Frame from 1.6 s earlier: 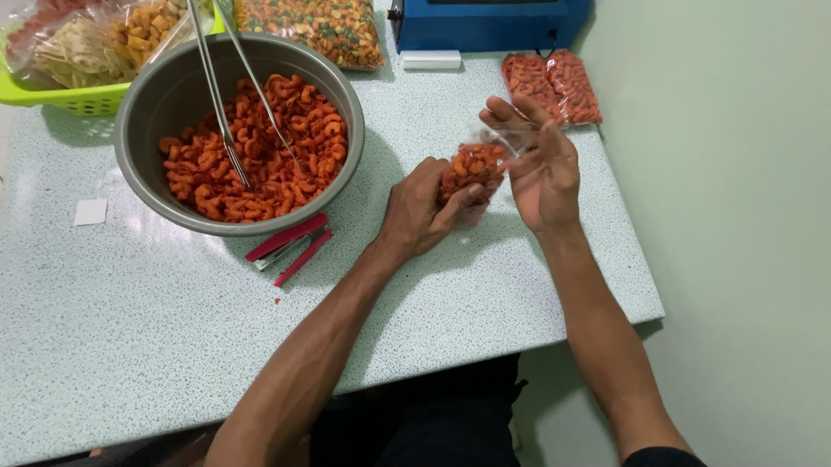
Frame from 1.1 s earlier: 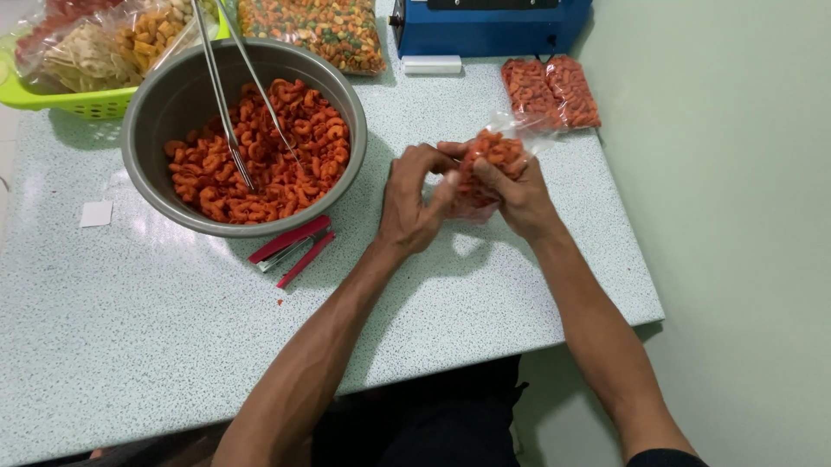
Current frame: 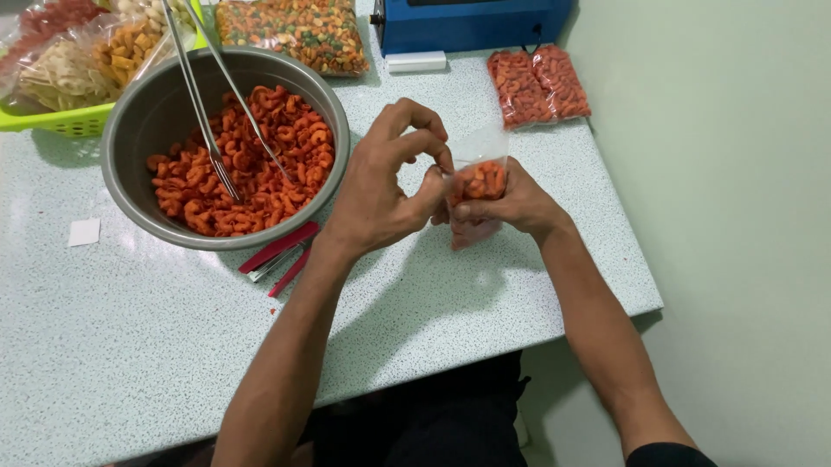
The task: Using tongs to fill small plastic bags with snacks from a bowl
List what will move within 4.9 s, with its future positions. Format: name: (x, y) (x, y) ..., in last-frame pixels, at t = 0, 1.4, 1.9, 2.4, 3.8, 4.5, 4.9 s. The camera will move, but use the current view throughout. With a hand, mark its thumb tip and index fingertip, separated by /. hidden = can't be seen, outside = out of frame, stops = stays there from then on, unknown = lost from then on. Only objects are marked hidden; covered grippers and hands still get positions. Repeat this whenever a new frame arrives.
small clear plastic bag of orange snacks: (476, 192) (501, 152) (478, 155) (469, 169) (437, 224) (417, 248) (417, 246)
metal slotted tongs: (218, 101) (218, 101) (218, 101) (218, 101) (218, 101) (138, 75) (144, 77)
left hand: (437, 171)/(444, 172) (488, 175)/(436, 138) (481, 196)/(474, 189) (461, 160)/(437, 146) (260, 62)/(181, 70) (140, 29)/outside (136, 28)/(135, 48)
right hand: (450, 222)/(442, 203) (490, 132)/(468, 123) (487, 136)/(467, 125) (460, 174)/(461, 146) (443, 240)/(420, 205) (423, 262)/(394, 227) (422, 258)/(413, 241)

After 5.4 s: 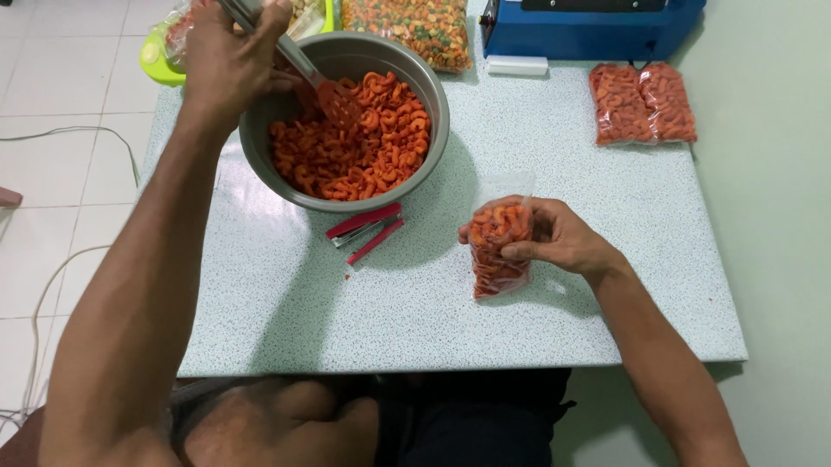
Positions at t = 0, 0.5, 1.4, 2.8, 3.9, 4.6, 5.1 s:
metal slotted tongs: (291, 54) (293, 63) (307, 75) (337, 71) (424, 101) (434, 107) (445, 116)
small portion of orange snacks: hidden hidden hidden (398, 119) (463, 165) (470, 172) (468, 179)
left hand: (288, 12)/(281, 35) (287, 17)/(280, 30) (343, 96)/(327, 91) (356, 57)/(356, 68) (445, 88)/(430, 112) (456, 90)/(444, 101) (471, 101)/(459, 112)
right hand: (504, 250)/(530, 245) (502, 253)/(479, 217) (492, 250)/(474, 214) (481, 253)/(462, 218) (482, 257)/(463, 217) (482, 258)/(461, 216) (486, 259)/(515, 240)

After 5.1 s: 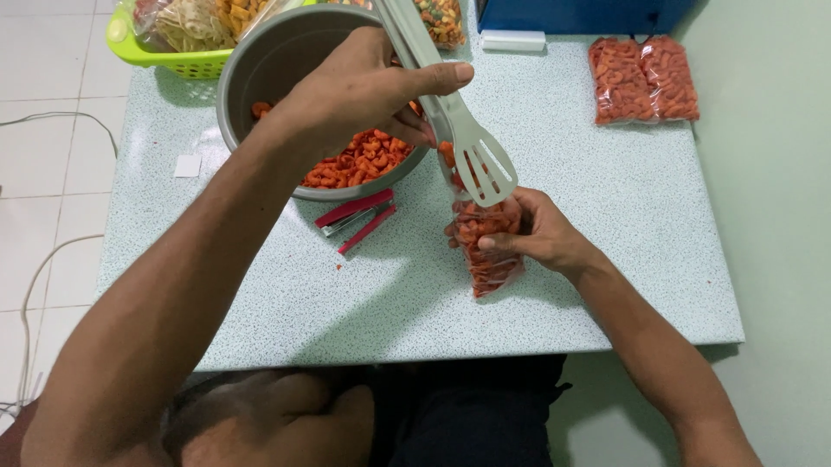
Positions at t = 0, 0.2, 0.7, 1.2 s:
small clear plastic bag of orange snacks: (490, 241) (488, 243) (492, 235) (578, 154)
metal slotted tongs: (439, 96) (455, 103) (484, 88) (475, 79)
left hand: (467, 79)/(454, 91) (495, 89)/(463, 81) (531, 51)/outside (497, 133)/(471, 50)
right hand: (483, 247)/(514, 227) (479, 244)/(460, 205) (482, 240)/(463, 216) (568, 147)/(578, 112)

